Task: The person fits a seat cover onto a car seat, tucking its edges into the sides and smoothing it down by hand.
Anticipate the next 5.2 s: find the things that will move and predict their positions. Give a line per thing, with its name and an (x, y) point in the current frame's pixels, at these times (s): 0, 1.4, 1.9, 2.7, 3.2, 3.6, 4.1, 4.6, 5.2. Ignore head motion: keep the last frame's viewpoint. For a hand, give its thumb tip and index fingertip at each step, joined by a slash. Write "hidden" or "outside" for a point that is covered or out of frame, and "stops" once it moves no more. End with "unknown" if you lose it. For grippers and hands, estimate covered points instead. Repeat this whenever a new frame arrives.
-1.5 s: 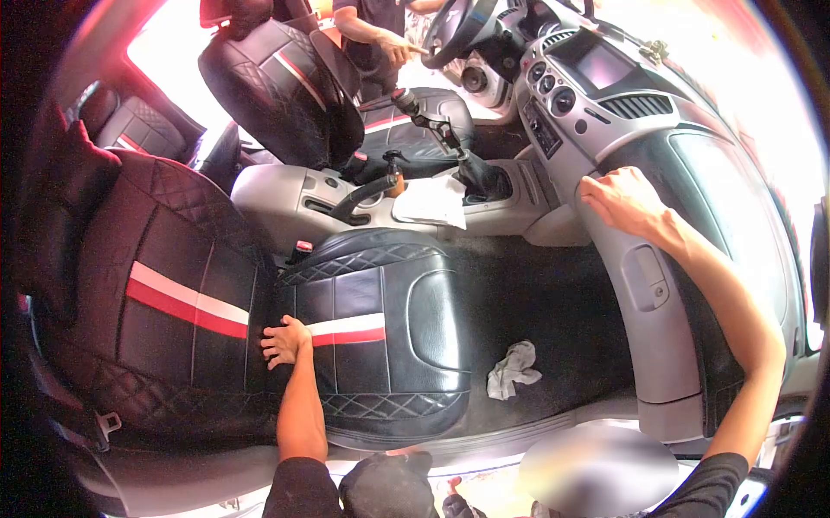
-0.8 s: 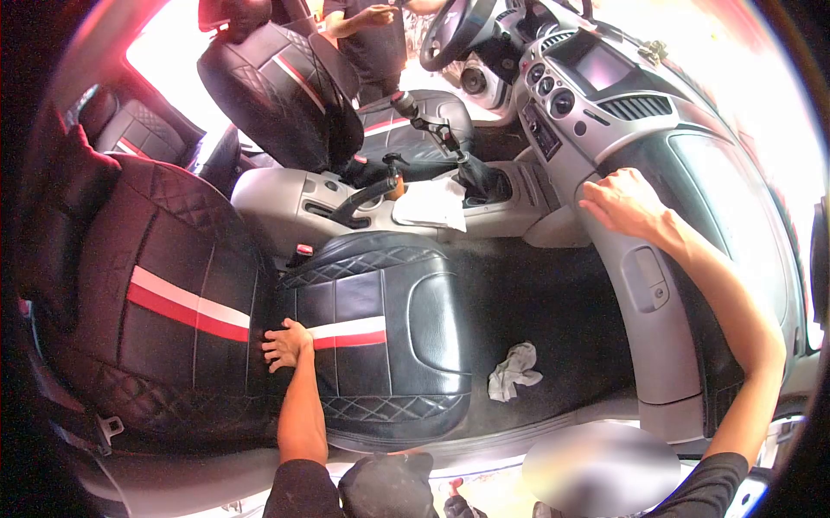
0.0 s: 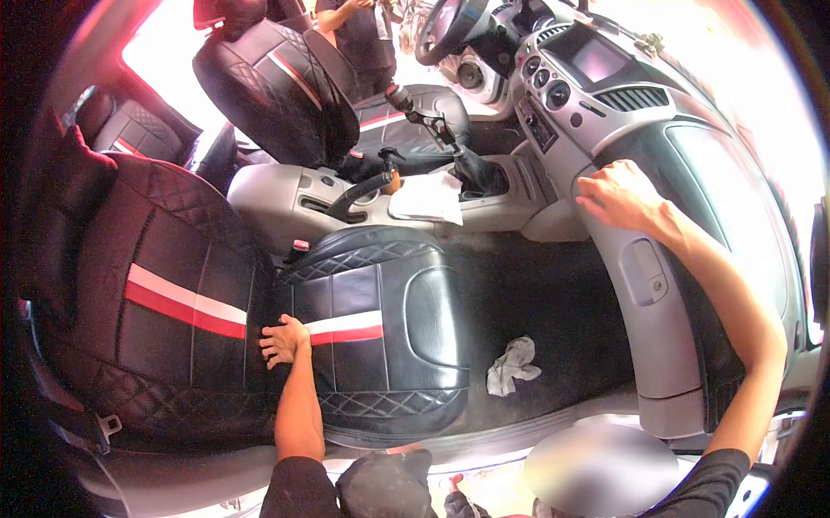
right hand: (585, 204)/(594, 194) (593, 203)/(596, 197) (592, 202)/(595, 196) (596, 170)/(600, 115) (579, 153)/(579, 124) (623, 89)/(632, 95) outside (468, 387)/(376, 375) (712, 124)/(714, 121)

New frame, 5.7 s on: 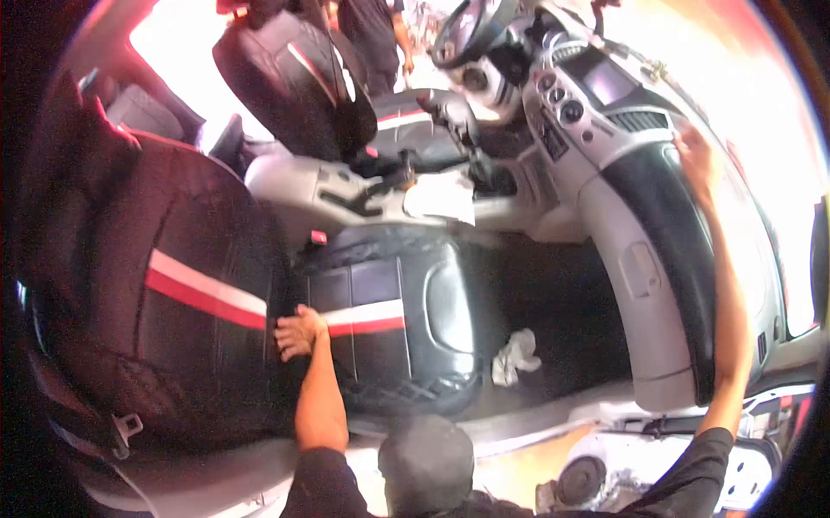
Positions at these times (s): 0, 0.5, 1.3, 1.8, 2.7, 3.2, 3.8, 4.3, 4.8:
right hand: (668, 134)/(672, 131) (479, 274)/(444, 254) (490, 303)/(449, 280) (499, 307)/(459, 287) (720, 163)/(722, 159) (633, 271)/(639, 242) (615, 122)/(616, 42) (621, 152)/(616, 37) (671, 162)/(676, 143)

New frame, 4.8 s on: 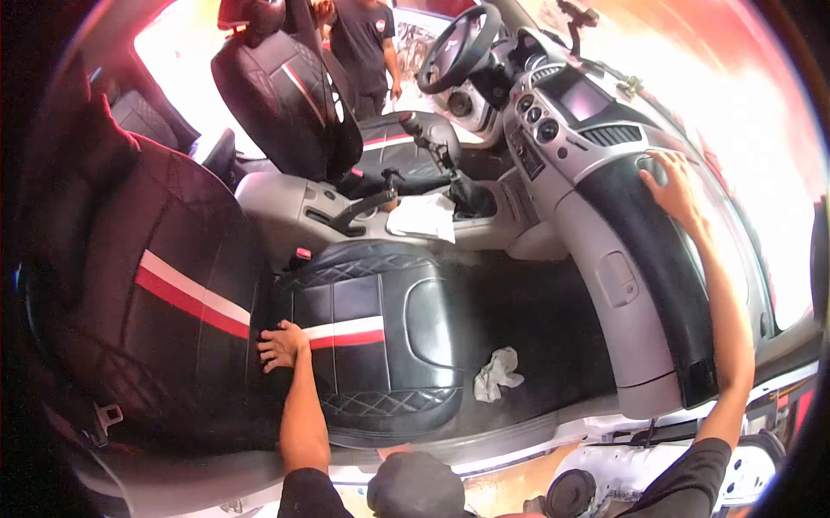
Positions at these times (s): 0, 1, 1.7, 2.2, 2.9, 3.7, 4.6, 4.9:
left hand: (281, 326)/(267, 339) (279, 326)/(264, 336) (323, 374)/(296, 360) (281, 355)/(265, 340) unknown
right hand: (644, 172)/(649, 153) (647, 171)/(649, 159) (649, 171)/(651, 152) (652, 168)/(663, 171) (644, 166)/(654, 171) (645, 167)/(656, 166) (644, 168)/(655, 172) (643, 167)/(653, 174)

